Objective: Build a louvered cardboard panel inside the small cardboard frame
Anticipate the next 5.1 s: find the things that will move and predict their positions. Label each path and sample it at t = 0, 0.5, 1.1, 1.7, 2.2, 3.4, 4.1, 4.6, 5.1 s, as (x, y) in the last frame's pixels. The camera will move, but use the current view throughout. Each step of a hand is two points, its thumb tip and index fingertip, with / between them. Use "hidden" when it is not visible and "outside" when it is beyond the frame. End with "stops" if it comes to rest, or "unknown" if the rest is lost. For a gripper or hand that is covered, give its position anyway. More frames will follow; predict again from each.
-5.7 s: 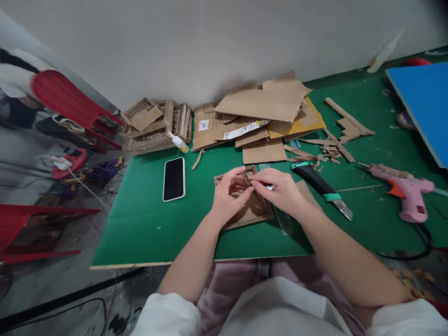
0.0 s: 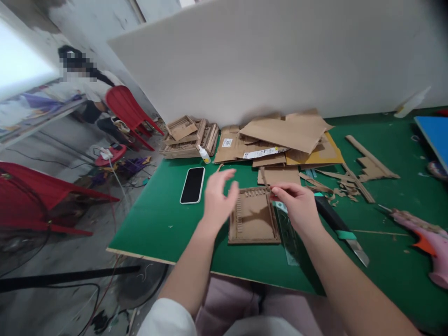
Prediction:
partly peeled corrugated cardboard strip: (262, 189) (249, 186) (251, 187) (254, 190) (256, 192) (258, 195) (260, 197) (260, 198) (257, 202)
left hand: (231, 181)/(232, 169) (252, 189)/(251, 185) (256, 192)/(253, 186) (258, 197)/(256, 189) (257, 199)/(257, 189) (258, 201)/(260, 193) (260, 202)/(261, 195) (261, 203)/(262, 195) (255, 192)/(252, 178)
right hand: (273, 188)/(273, 187) (261, 193)/(259, 187) (263, 195)/(257, 195) (264, 198)/(260, 197) (265, 198)/(261, 197) (265, 197)/(261, 193) (266, 197)/(264, 197) (267, 195)/(264, 196) (264, 198)/(259, 197)

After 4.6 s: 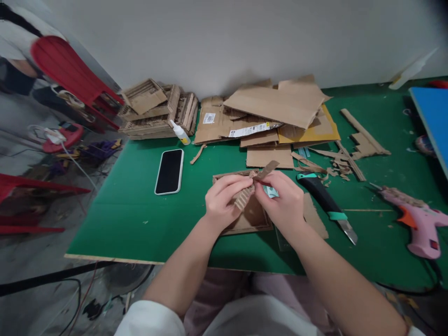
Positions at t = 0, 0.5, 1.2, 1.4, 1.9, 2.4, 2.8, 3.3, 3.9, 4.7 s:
partly peeled corrugated cardboard strip: (251, 186) (247, 191) (249, 189) (248, 185) (250, 190) (250, 192) (249, 195) (249, 198) stops
left hand: (252, 192)/(254, 184) (245, 180)/(241, 161) (244, 181)/(242, 161) (244, 182)/(239, 159) (247, 187)/(242, 162) (248, 188)/(244, 163) (248, 187)/(246, 164) (249, 188)/(249, 167) (247, 186)/(247, 162) (247, 186)/(249, 166)
right hand: (259, 181)/(256, 183) (255, 186)/(250, 185) (265, 183)/(270, 161) (258, 187)/(260, 171) (254, 187)/(246, 181) (255, 186)/(248, 184) (255, 188)/(248, 184) (255, 188)/(251, 189) stops

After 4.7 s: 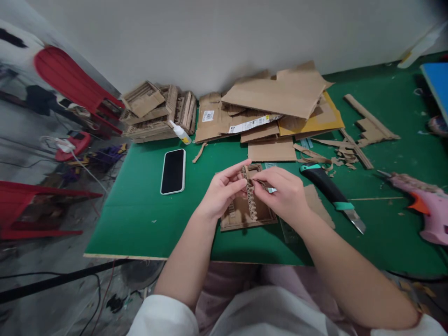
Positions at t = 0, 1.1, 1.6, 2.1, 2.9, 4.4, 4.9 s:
partly peeled corrugated cardboard strip: (251, 193) (250, 180) (251, 180) (251, 180) (253, 183) (252, 187) (253, 190)

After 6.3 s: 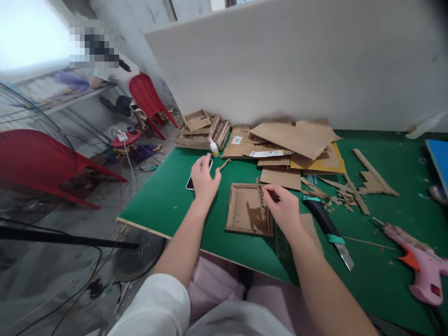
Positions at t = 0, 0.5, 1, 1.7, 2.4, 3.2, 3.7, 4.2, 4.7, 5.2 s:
partly peeled corrugated cardboard strip: (262, 197) (260, 184) (252, 179) (256, 184) (260, 185) (261, 187) stops
left hand: (218, 169)/(209, 154) (260, 185)/(260, 182) (254, 185)/(251, 183) (259, 189)/(256, 187) (259, 192)/(259, 188) (259, 193)/(261, 187) stops
right hand: (266, 191)/(261, 191) (278, 183)/(279, 171) (263, 190)/(259, 186) (263, 191)/(260, 192) (265, 191)/(264, 190) (267, 191)/(265, 192) (265, 190)/(262, 191) (267, 190)/(264, 188) stops

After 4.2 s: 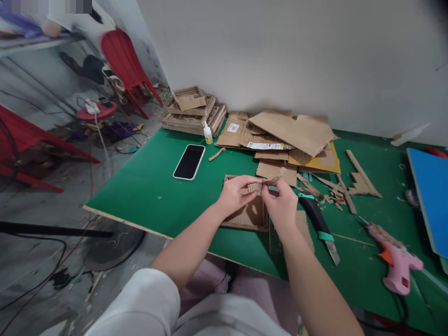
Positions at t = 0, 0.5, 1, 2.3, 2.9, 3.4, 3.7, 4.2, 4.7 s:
partly peeled corrugated cardboard strip: (260, 185) (259, 185) (260, 185) (262, 184) (266, 183) (271, 180) (266, 181) (260, 184) (261, 186)
left hand: (257, 191)/(263, 182) (256, 190)/(261, 181) (257, 191)/(262, 182) (256, 189)/(262, 178) (202, 162)/(195, 153) (234, 166)/(236, 147) (263, 187)/(268, 177) (258, 187)/(264, 181) (261, 190)/(263, 183)
right hand: (266, 186)/(264, 183) (265, 187)/(262, 182) (265, 186)/(263, 181) (268, 185)/(266, 181) (269, 185)/(266, 180) (273, 182)/(271, 177) (269, 183)/(268, 178) (266, 184)/(264, 180) (267, 185)/(265, 182)

